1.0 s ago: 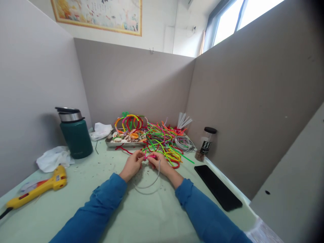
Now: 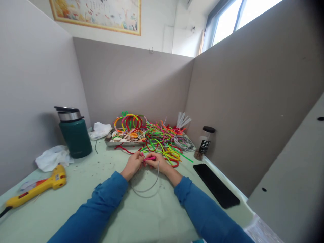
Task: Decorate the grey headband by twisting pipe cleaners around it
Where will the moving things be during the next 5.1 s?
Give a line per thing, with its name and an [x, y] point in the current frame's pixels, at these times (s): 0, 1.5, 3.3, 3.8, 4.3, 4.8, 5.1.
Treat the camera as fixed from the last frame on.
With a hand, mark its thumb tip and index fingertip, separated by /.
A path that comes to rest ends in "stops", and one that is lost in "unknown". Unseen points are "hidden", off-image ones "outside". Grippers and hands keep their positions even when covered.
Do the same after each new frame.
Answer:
grey headband: [145, 197] [145, 194] [146, 191] [145, 190] [144, 189] [144, 192] [145, 189]
right hand: [146, 161]/[146, 161] [148, 159]/[147, 160] [160, 132]/[155, 129] [148, 160]/[149, 164] [148, 159]/[148, 162] stops

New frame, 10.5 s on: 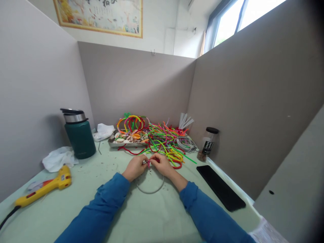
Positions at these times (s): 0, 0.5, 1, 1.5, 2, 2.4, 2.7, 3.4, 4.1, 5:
left hand: [147, 164]/[148, 163] [149, 163]/[148, 164] [149, 162]/[149, 164] [150, 162]/[148, 168] [149, 160]/[148, 165] [149, 161]/[146, 167] [148, 159]/[146, 166] [149, 156]/[146, 164] [149, 158]/[147, 163] [147, 160]/[153, 156]

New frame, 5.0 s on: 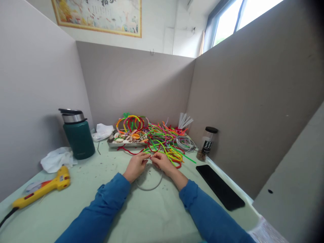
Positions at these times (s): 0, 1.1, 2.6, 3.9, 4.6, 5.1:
left hand: [146, 160]/[152, 156] [149, 161]/[150, 164] [150, 161]/[149, 165] [150, 162]/[148, 167] [149, 164]/[150, 165] [150, 163]/[150, 164]

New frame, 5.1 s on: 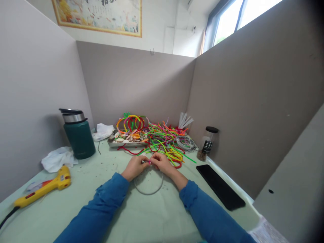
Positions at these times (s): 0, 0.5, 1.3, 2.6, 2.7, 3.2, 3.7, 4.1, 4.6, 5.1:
left hand: [150, 163]/[150, 164] [151, 161]/[150, 164] [150, 159]/[146, 166] [149, 158]/[143, 163] [148, 158]/[143, 163] [147, 156]/[145, 159] [146, 158]/[150, 157] [147, 159]/[150, 158] [149, 160]/[149, 163] [149, 160]/[149, 164]

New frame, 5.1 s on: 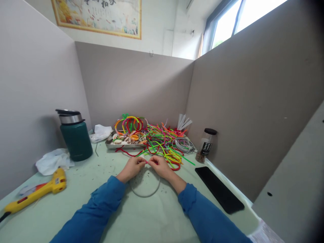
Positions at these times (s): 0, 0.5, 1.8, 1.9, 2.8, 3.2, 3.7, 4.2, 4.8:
short pink pipe cleaner: [147, 162] [147, 161] [147, 163] [147, 162] [153, 170] stops
dark red pipe cleaner: [131, 155] [131, 155] [131, 155] [131, 155] [131, 155] [134, 156] [141, 157] [141, 154] [142, 153]
left hand: [147, 162]/[147, 166] [147, 160]/[146, 164] [146, 162]/[144, 168] [146, 162]/[143, 169] [148, 166]/[144, 174] [147, 163]/[147, 164] [140, 150]/[141, 156] [132, 146]/[133, 150] [127, 147]/[127, 148]
right hand: [149, 162]/[149, 165] [149, 160]/[150, 164] [149, 163]/[149, 165] [149, 163]/[148, 165] [149, 157]/[148, 156] [149, 160]/[144, 159] [146, 163]/[147, 165] [156, 156]/[153, 155] [161, 154]/[157, 153]

